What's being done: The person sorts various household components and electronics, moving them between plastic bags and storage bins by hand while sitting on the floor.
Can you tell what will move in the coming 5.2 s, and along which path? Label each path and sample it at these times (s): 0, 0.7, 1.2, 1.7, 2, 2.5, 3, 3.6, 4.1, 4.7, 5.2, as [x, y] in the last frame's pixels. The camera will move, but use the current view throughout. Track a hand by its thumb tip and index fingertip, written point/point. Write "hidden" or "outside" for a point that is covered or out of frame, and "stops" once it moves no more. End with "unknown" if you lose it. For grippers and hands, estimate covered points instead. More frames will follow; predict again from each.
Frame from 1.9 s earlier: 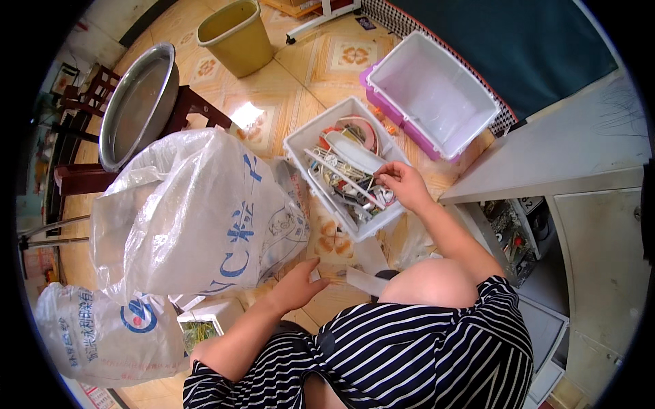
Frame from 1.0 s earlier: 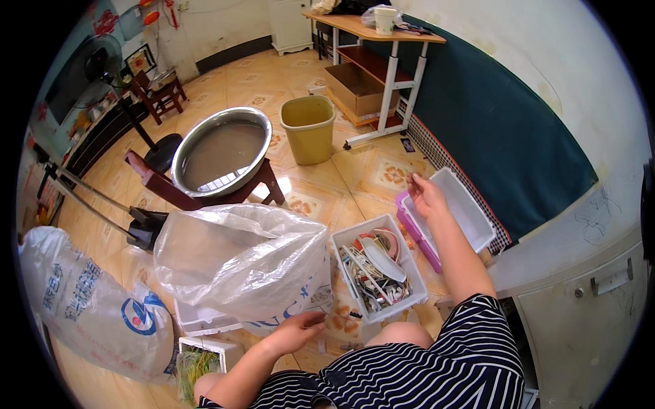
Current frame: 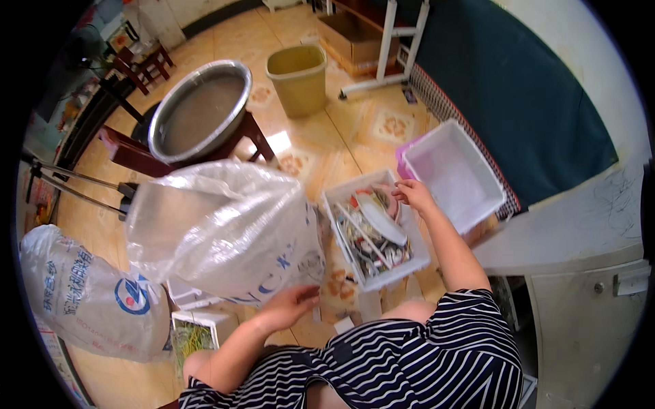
curved white plastic cover: [381, 220] [386, 193] [216, 176] hidden hidden hidden hidden hidden hidden hidden hidden
white slotted plastic grille: hidden hidden hidden [355, 235] [380, 214] [365, 215] [350, 224] [357, 224] [363, 225] [365, 223] [369, 237]
small white plastic panel: hidden hidden hidden hidden hidden hidden [355, 236] [346, 227] [382, 195] [318, 347] [318, 347]
left hand: [316, 301]/[317, 289] [261, 318]/[263, 291] [269, 293]/[275, 285] [263, 299]/[269, 286] [262, 293]/[266, 283] [267, 294]/[270, 283] [266, 296]/[268, 286] [265, 296]/[268, 286] [267, 292]/[272, 282] [266, 287]/[273, 277] [266, 285]/[273, 274]
right hand: [396, 184]/[394, 183] [387, 212]/[395, 195] [231, 163]/[230, 144] [363, 257]/[372, 229] [387, 232]/[390, 222] [369, 231]/[374, 213] [363, 246]/[366, 220] [350, 241]/[351, 219] [384, 199]/[391, 181] [386, 233]/[390, 225] [390, 201]/[391, 189]

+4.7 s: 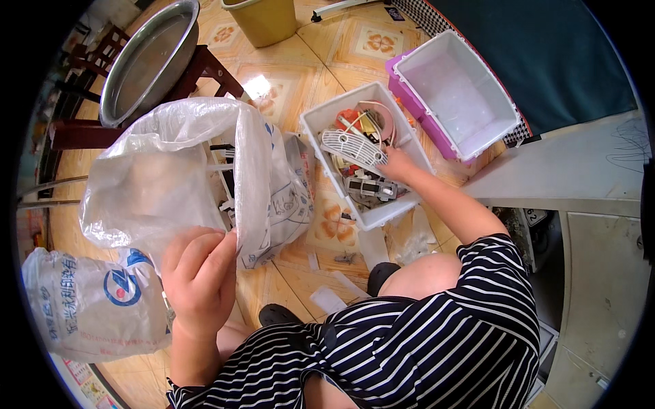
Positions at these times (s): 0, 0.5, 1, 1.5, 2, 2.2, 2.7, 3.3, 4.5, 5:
large white woven sack with blue lettering: [200, 182] [202, 179] [195, 182] [199, 184] [187, 186] [194, 179] [199, 177] [193, 179] [186, 183] [193, 184]
white slotted plastic grille: [354, 149] [360, 163] stops
round pink plastic ring: [376, 120] [369, 116] [387, 99] [419, 254] stops
small yellow plastic piece: [365, 124] [365, 124] [365, 124] [368, 134] [377, 148] [420, 179] [330, 271] stops
orange plastic part: [348, 120] [348, 120] [348, 120] [348, 120] [348, 120] [348, 120] [347, 119] [340, 130] [420, 145] hidden
looped white cable: [370, 118] [370, 118] [370, 118] [370, 118] [370, 118] [370, 118] [370, 118] [370, 118] [370, 118] [366, 131]
left hand: [228, 252]/[230, 237] [228, 248]/[231, 233] [222, 247]/[224, 235] [231, 248]/[236, 235] [214, 250]/[216, 239] [216, 244]/[219, 233] [217, 245]/[221, 229] [215, 241]/[219, 226] [217, 239]/[222, 217] [221, 239]/[225, 228]
right hand: [381, 161]/[385, 152] [380, 124]/[381, 110] [399, 109]/[403, 103] [370, 138]/[369, 132] [389, 153]/[388, 149] [419, 191]/[422, 184] [352, 125]/[352, 116] [346, 123]/[353, 123] [419, 151]/[402, 145] [372, 151]/[387, 139]

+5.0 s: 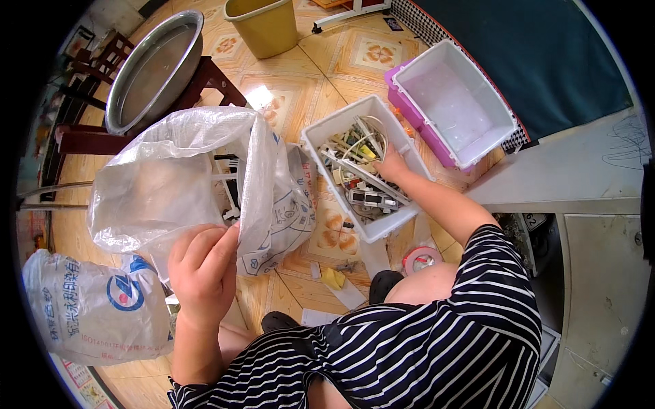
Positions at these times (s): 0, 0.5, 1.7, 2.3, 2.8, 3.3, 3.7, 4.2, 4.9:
large white woven sack with blue lettering: [203, 189] [198, 191] [189, 197] [176, 208] [184, 197] [187, 192] [189, 197] stops
white slotted plastic grille: [368, 178] [368, 178] [368, 178] [368, 178] [368, 178] [368, 178] [348, 183] [377, 165] [356, 162]
long gray-white plastic strips: [364, 176] [412, 164] [435, 84] [178, 154] [221, 209] stops
looped white cable: [368, 141] [394, 123] [343, 153] [343, 153] [343, 153] [343, 153] [352, 149] [362, 143] [365, 148]
left hand: [229, 243]/[233, 232] [223, 244]/[227, 234] [229, 255]/[232, 238] [266, 282]/[277, 263] [254, 276]/[262, 259] [253, 273]/[260, 251] [251, 275]/[258, 254] [251, 276]/[256, 260] [190, 269]/[181, 242]
right hand: [375, 161]/[389, 149] [386, 157]/[389, 142] [454, 114]/[442, 110] [179, 162]/[169, 131] [375, 190]/[377, 166] [378, 171]/[381, 142] [381, 195]/[379, 150] [389, 166]/[393, 137] [383, 192]/[383, 165]

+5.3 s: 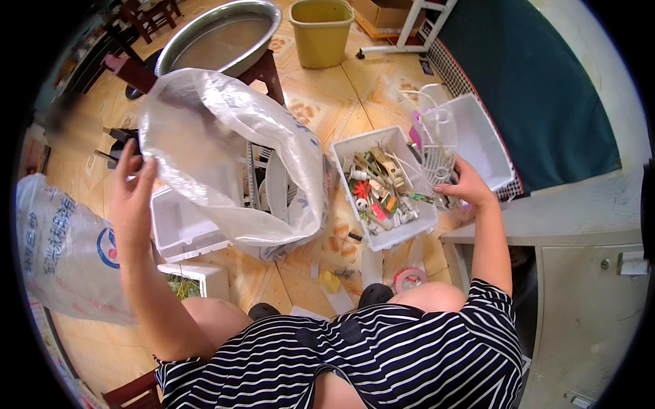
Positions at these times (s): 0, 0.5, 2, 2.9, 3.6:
large white woven sack with blue lettering: [237, 164] [233, 153] [258, 174] [264, 170] [248, 176]
white slotted plastic grille: [438, 148] hidden hidden [255, 181] hidden
looped white cable: [425, 112] hidden [265, 176] [265, 176] hidden
bunch of cream plastic rods and fittings: [384, 172] [384, 172] [370, 167] [471, 84] [248, 168]
left hand: [148, 162]/[133, 144] [160, 160]/[171, 131] [145, 188]/[152, 173] [173, 180]/[177, 155] [147, 195]/[151, 167]
right hand: [437, 189]/[436, 155] outside [378, 177]/[389, 164] [465, 81]/[456, 61] [379, 121]/[379, 123]

